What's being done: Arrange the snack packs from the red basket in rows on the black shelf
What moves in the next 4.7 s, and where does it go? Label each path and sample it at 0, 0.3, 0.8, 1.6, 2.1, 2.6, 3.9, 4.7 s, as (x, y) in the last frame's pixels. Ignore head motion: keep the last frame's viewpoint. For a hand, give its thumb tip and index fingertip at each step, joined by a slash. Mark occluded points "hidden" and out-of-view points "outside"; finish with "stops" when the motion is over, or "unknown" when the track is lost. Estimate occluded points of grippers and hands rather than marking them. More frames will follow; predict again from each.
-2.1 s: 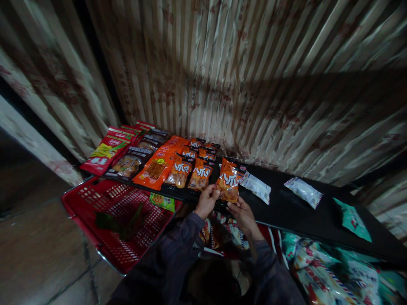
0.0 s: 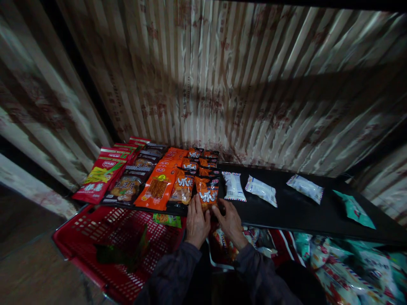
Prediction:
left hand: (205, 209)/(198, 193) (205, 209)/(201, 193) (207, 207)/(201, 192) (208, 204)/(202, 189) (207, 202)/(200, 187) (207, 194)/(197, 181) (207, 165)/(204, 163) (210, 164)/(208, 162)
right hand: (213, 206)/(217, 199) (215, 193)/(218, 185) (213, 181)/(215, 176) (213, 182)/(216, 176) (213, 183)/(216, 177) (213, 183)/(215, 177) (215, 177)/(216, 172) (217, 176)/(215, 177)

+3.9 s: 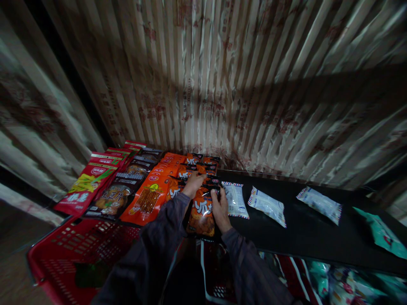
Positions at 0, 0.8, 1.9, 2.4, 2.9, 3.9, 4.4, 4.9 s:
orange and black snack pack: (202, 212) (203, 210) (203, 203) stops
left hand: (205, 175)/(202, 172) (209, 174)/(207, 171) (206, 215)/(204, 197) (207, 214)/(202, 198) stops
right hand: (214, 190)/(215, 183) (215, 189)/(214, 189) (212, 189)/(212, 187) (221, 176)/(215, 175) (217, 176)/(213, 175) (216, 198)/(213, 194) stops

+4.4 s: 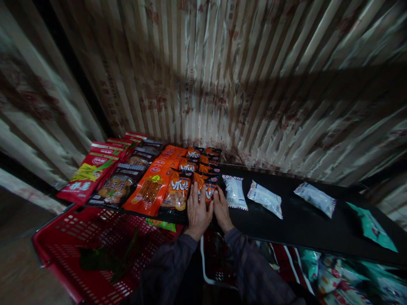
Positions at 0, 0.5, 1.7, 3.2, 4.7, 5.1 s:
left hand: (209, 200)/(204, 185) (209, 202)/(203, 186) (207, 204)/(201, 188) (203, 215)/(201, 199) stops
right hand: (216, 190)/(213, 185) (216, 190)/(214, 185) (211, 194)/(218, 184) (207, 202)/(212, 189) stops

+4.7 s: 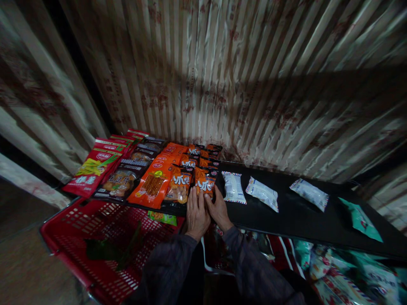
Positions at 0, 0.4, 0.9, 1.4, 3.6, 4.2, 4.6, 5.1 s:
left hand: (204, 205)/(201, 189) (204, 206)/(201, 190) (204, 211)/(200, 195) (201, 213)/(200, 196) (205, 152)/(208, 151) (205, 152)/(208, 153) (209, 180)/(209, 168) (206, 199)/(205, 184)
right hand: (206, 194)/(211, 184) (207, 194)/(213, 183) (215, 194)/(217, 186) (214, 195)/(214, 187) (217, 149)/(215, 148) (222, 155)/(218, 153) (223, 162)/(220, 159) (215, 180)/(214, 175)

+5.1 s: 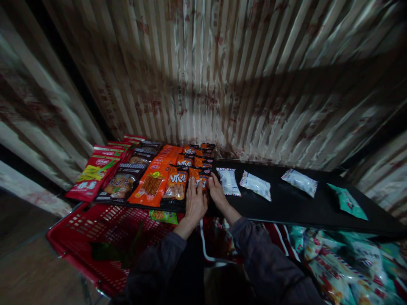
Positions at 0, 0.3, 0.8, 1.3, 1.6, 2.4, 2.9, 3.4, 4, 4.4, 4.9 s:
white snack pack with striped edges: (229, 181) (229, 181) (229, 181) (228, 179) (227, 178) (228, 178) (231, 179) (236, 179) (239, 176) (243, 173) (239, 181)
left hand: (203, 195)/(201, 181) (205, 195)/(204, 181) (222, 208)/(227, 197) (227, 200)/(228, 189) (226, 194)/(225, 182) (227, 189)/(225, 180) (229, 191)/(227, 182) (234, 193)/(233, 182) (235, 182)/(236, 177) (240, 178)/(242, 176) (226, 174)/(226, 175)
right hand: (210, 176)/(209, 172) (222, 180)/(220, 175) (242, 190)/(240, 183) (236, 189)/(234, 181) (233, 188)/(232, 179) (234, 187)/(232, 180) (238, 186)/(237, 181) (241, 185)/(242, 181) (237, 183)/(244, 176) (244, 180)/(244, 176) (250, 181)/(241, 180)

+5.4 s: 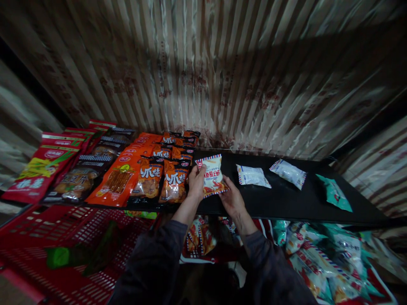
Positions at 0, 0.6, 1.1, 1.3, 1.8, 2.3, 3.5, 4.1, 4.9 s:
white snack pack with striped edges: (211, 175) (219, 185) (223, 183) (222, 183) (214, 173) (215, 173) (213, 168) (211, 169) (220, 179)
left hand: (207, 163)/(205, 166) (219, 171)/(216, 172) (223, 178)/(221, 179) (221, 176)/(219, 179) (213, 168)/(211, 172) (212, 167)/(210, 172) (217, 168)/(213, 167) (215, 168)/(213, 168) (223, 177)/(222, 175)
right hand: (225, 178)/(221, 177) (228, 174)/(228, 175) (234, 172)/(235, 173) (231, 171)/(232, 174) (221, 182)/(221, 177) (220, 185)/(222, 177) (220, 190)/(215, 175) (216, 192)/(212, 179) (229, 176)/(230, 169)

